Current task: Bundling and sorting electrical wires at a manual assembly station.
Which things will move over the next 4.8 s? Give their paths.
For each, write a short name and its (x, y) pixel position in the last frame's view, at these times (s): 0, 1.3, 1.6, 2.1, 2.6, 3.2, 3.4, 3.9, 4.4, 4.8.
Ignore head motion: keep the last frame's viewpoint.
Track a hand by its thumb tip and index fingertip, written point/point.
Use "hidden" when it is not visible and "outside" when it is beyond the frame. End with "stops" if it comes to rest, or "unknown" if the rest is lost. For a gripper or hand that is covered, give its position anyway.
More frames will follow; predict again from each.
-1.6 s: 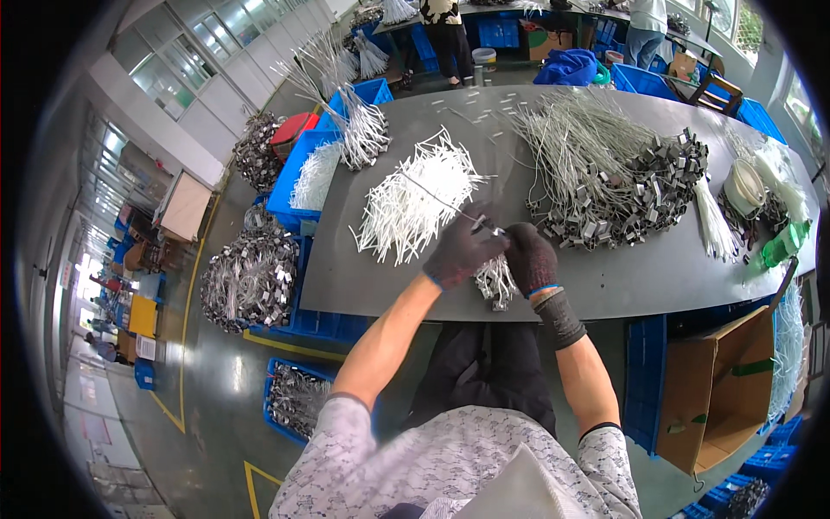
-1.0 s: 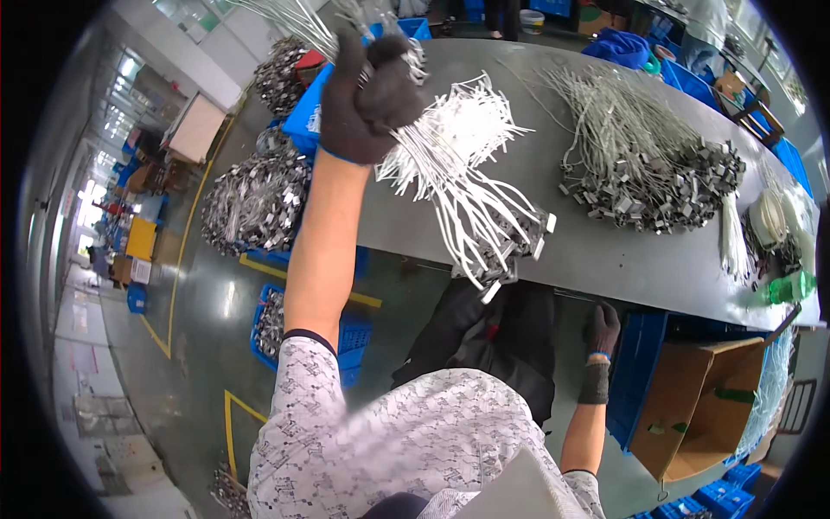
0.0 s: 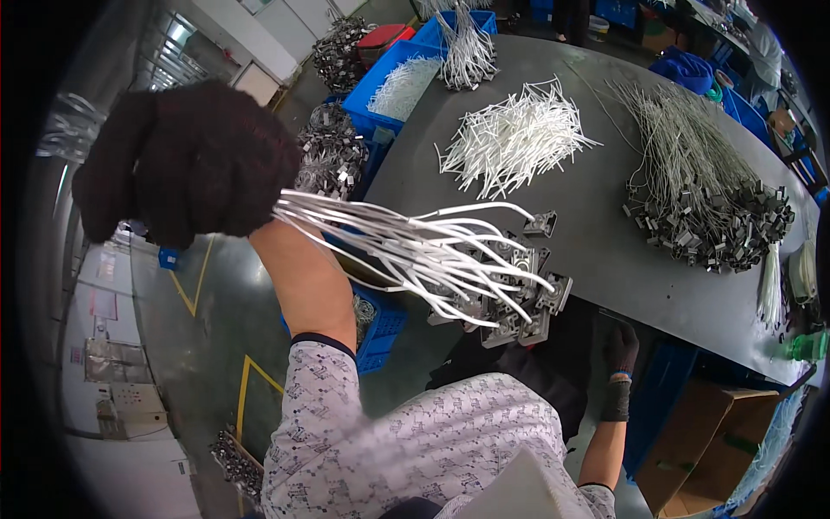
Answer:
bundle of white-sleeved wires with metal ends: (350, 223) (445, 54) stops
thin wire with metal end piece: hidden hidden hidden hidden hidden hidden hidden (668, 272) (636, 348) (621, 282)
short white sleeve tube: hidden hidden (432, 103) (432, 107) (448, 125) (559, 216) (566, 220) (566, 219) (562, 215) (608, 201)
left hand: (93, 224)/(102, 253) (443, 30)/(415, 32) (440, 115)/(434, 113) (429, 109)/(422, 107) (443, 138)/(440, 143) (557, 241)/(557, 242) (562, 240)/(559, 241) (561, 239)/(561, 239) (564, 234)/(565, 240) (622, 223)/(625, 225)
right hand: (616, 328)/(614, 325) (577, 235)/(578, 225) (577, 232)/(580, 225) (578, 234)/(582, 224) (578, 227)/(581, 221) (632, 266)/(644, 260) (674, 260)/(674, 259) (648, 288)/(646, 296) (581, 440)/(583, 438) (599, 382)/(600, 378)

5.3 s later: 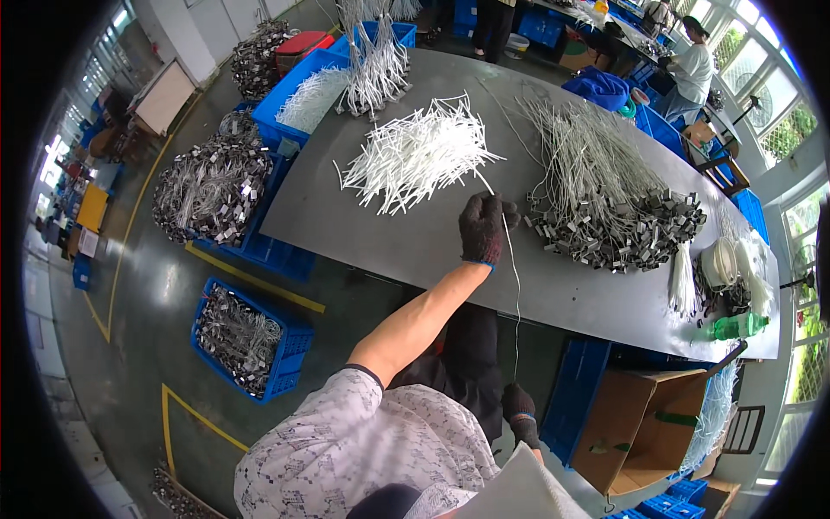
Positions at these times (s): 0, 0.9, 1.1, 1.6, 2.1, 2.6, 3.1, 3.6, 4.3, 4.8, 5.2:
thin wire with metal end piece: (517, 285) (532, 184) (547, 183) (526, 179) stops
thin wire with metal end piece: hidden hidden hidden hidden (584, 203) (577, 266) (544, 345) (516, 287) (502, 169) stops
thin wire with metal end piece: hidden hidden hidden hidden hidden (588, 266) (588, 266) (588, 266) (588, 266) (585, 265) (539, 347)
short white sleeve tube: (485, 184) (526, 276) (526, 263) (483, 238) stops
short white sleeve tube: hidden hidden hidden hidden hidden (488, 242) (521, 264) (501, 188) (499, 224) stops
left hand: (498, 197)/(502, 199) (527, 292)/(525, 297) (522, 282)/(521, 289) (443, 219)/(437, 215) (400, 204)/(392, 205) (491, 262)/(491, 265) (532, 284)/(531, 287) (508, 212)/(510, 217) (468, 229)/(461, 222) (400, 214)/(394, 214) (431, 218)/(429, 221)
right hand: (506, 394)/(507, 392) (514, 306)/(533, 290) (515, 288)/(523, 279) (588, 260)/(598, 263) (576, 256)/(574, 255) (541, 343)/(537, 342) (502, 427)/(501, 422) (509, 396)/(508, 392) (554, 286)/(572, 276) (550, 328)/(549, 325) (501, 436)/(500, 433)

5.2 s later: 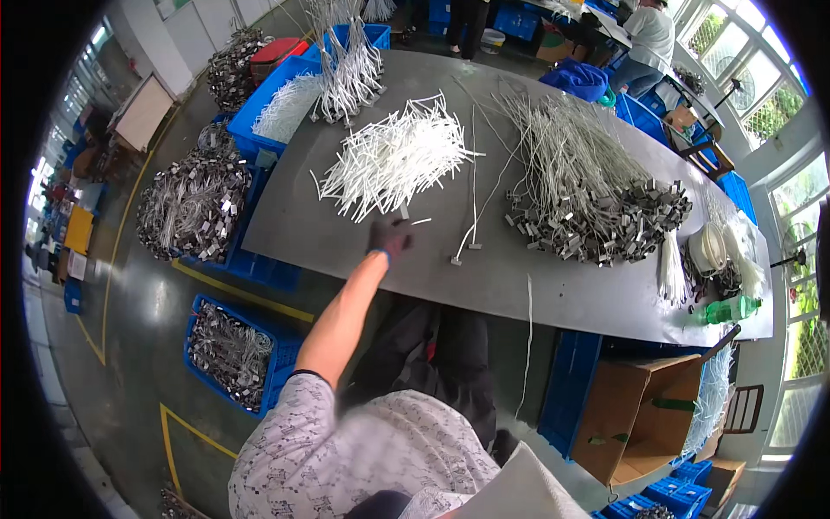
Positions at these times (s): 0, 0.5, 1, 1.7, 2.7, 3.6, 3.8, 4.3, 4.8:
thin wire with metal end piece: (529, 344) (503, 289) (512, 300) (520, 226) (517, 178) (494, 182) stops
thin wire with metal end piece: hidden hidden hidden hidden hidden (570, 209) (563, 250) (532, 317) (493, 300)
short white sleeve tube: (403, 211) (464, 183) (490, 194) (523, 268) (501, 246) (478, 237) stops
short white sleeve tube: (418, 222) (411, 233) (411, 233) (411, 233) (411, 233) (417, 235) (424, 232) (490, 230) (468, 190)
left hand: (411, 223)/(409, 226) (477, 197)/(480, 199) (499, 219)/(501, 225) (524, 279)/(525, 280) (498, 272)/(491, 270) (411, 248)/(408, 251) (417, 250)/(416, 251) (484, 251)/(484, 251) (487, 219)/(490, 221)
right hand: (498, 434)/(496, 431) (503, 389)/(502, 384) (500, 400)/(499, 394) (509, 348)/(509, 342) (525, 274)/(530, 265) (564, 262)/(572, 259) (543, 272)/(546, 274) (504, 417)/(506, 413) (508, 394)/(505, 388)

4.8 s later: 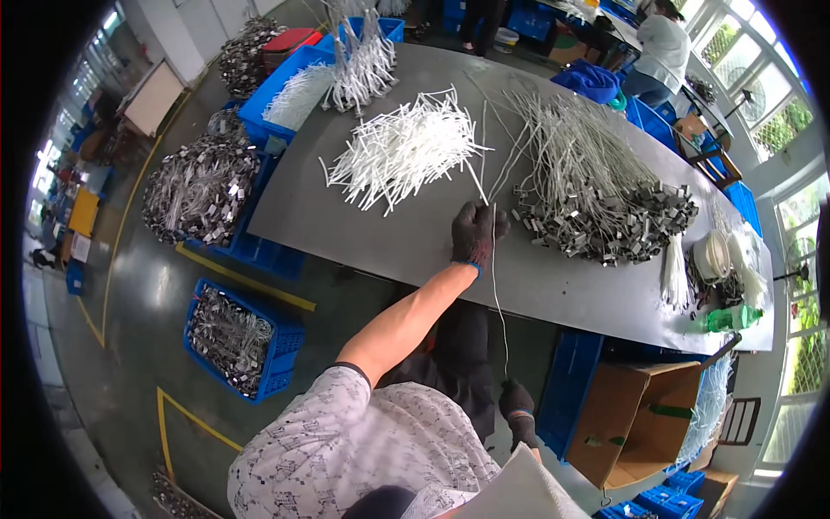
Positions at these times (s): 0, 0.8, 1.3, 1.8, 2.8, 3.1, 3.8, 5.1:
thin wire with metal end piece: (497, 292) (527, 181) (533, 187) (520, 184) (507, 184) stops
thin wire with metal end piece: hidden hidden hidden hidden (542, 324) (530, 305) (512, 288) (488, 199)
short white sleeve tube: (476, 182) (523, 262) (522, 262) (500, 243) stops
short white sleeve tube: hidden hidden hidden hidden (415, 220) (493, 226) (502, 211) (489, 250)
left hand: (494, 212)/(496, 214) (522, 282)/(516, 285) (518, 288)/(513, 293) (489, 243)/(485, 244) (418, 235)/(418, 236) (506, 246)/(506, 247) (513, 241)/(510, 245) (403, 199)/(396, 201)
right hand: (506, 391)/(504, 384) (521, 294)/(513, 290) (508, 292)/(508, 286) (546, 272)/(555, 267) (500, 416)/(502, 412) (496, 399)/(495, 394) (499, 383)/(500, 377) (569, 284)/(561, 282)

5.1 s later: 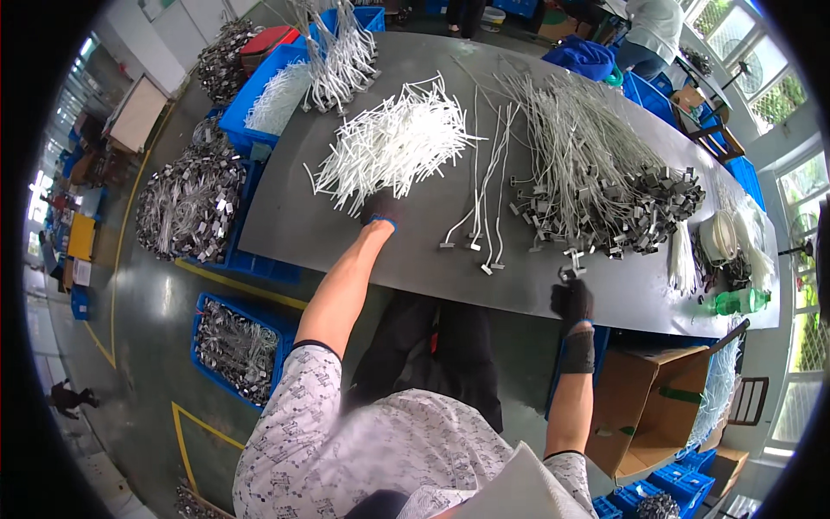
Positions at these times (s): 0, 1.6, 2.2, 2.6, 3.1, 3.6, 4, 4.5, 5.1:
thin wire with metal end piece: (573, 240) (526, 288) (514, 287) (513, 303) (511, 310) (550, 323) (565, 332) (514, 282) (524, 234)
short white sleeve tube: hidden (523, 214) (494, 193) (517, 200) (541, 209) (521, 204) (505, 200) (486, 195) (525, 239)
left hand: (395, 199)/(389, 201) (530, 240)/(532, 244) (499, 220)/(501, 221) (499, 229)/(501, 229) (499, 251)/(502, 246) (506, 223)/(500, 221) (540, 221)/(532, 218) (508, 218)/(508, 219) (530, 262)/(522, 267)
right hand: (574, 278)/(566, 277) (516, 388)/(515, 383) (512, 388)/(512, 384) (510, 400)/(509, 395) (506, 400)/(503, 395) (513, 410)/(512, 403) (512, 421)/(514, 412) (513, 380)/(511, 374) (513, 369)/(510, 362)

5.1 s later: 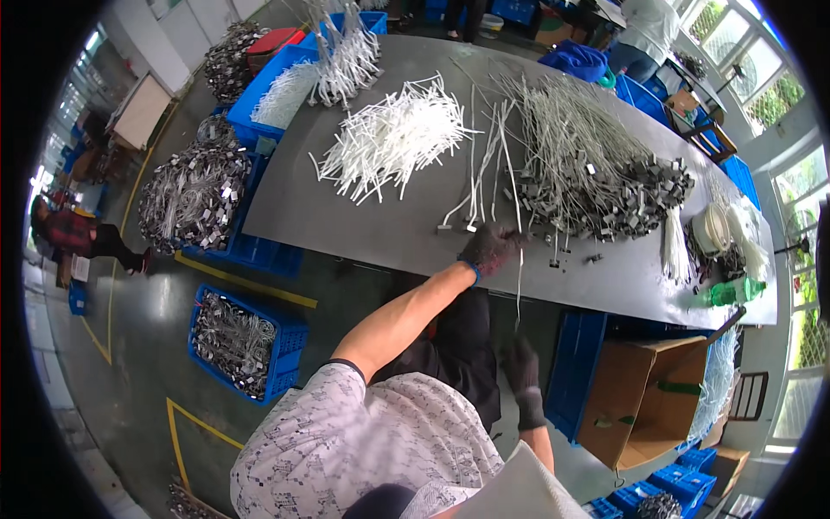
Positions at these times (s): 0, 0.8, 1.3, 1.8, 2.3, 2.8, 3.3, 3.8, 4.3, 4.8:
thin wire with metal end piece: (519, 221) (489, 164) (477, 180) hidden hidden hidden hidden hidden hidden hidden
thin wire with metal end piece: hidden hidden (584, 248) (556, 339) (507, 274) (522, 281) (480, 256) (505, 166) (484, 174) hidden
thin wire with metal end piece: hidden hidden hidden hidden hidden hidden hidden hidden (554, 224) (555, 254)
short white sleeve tube: (519, 218) (472, 224) (474, 238) stops
short white sleeve tube: hidden hidden hidden (438, 198) (463, 155) (509, 285) (451, 156) (510, 248) (474, 224) (474, 224)
left hand: (524, 240)/(517, 247) (477, 228)/(469, 224) (399, 193)/(394, 190) (441, 218)/(442, 217) (478, 172)/(481, 174) (513, 269)/(517, 262) (456, 165)/(464, 165) (517, 271)/(517, 275) (472, 207)/(463, 212) (420, 190)/(415, 187)
right hand: (510, 352)/(507, 346) (593, 259)/(610, 255) (579, 306)/(572, 315) (502, 437)/(504, 431) (512, 367)/(513, 368) (527, 301)/(523, 298) (502, 347)/(504, 340) (529, 278)/(521, 272) (546, 261)/(564, 256) (529, 325)/(524, 325)

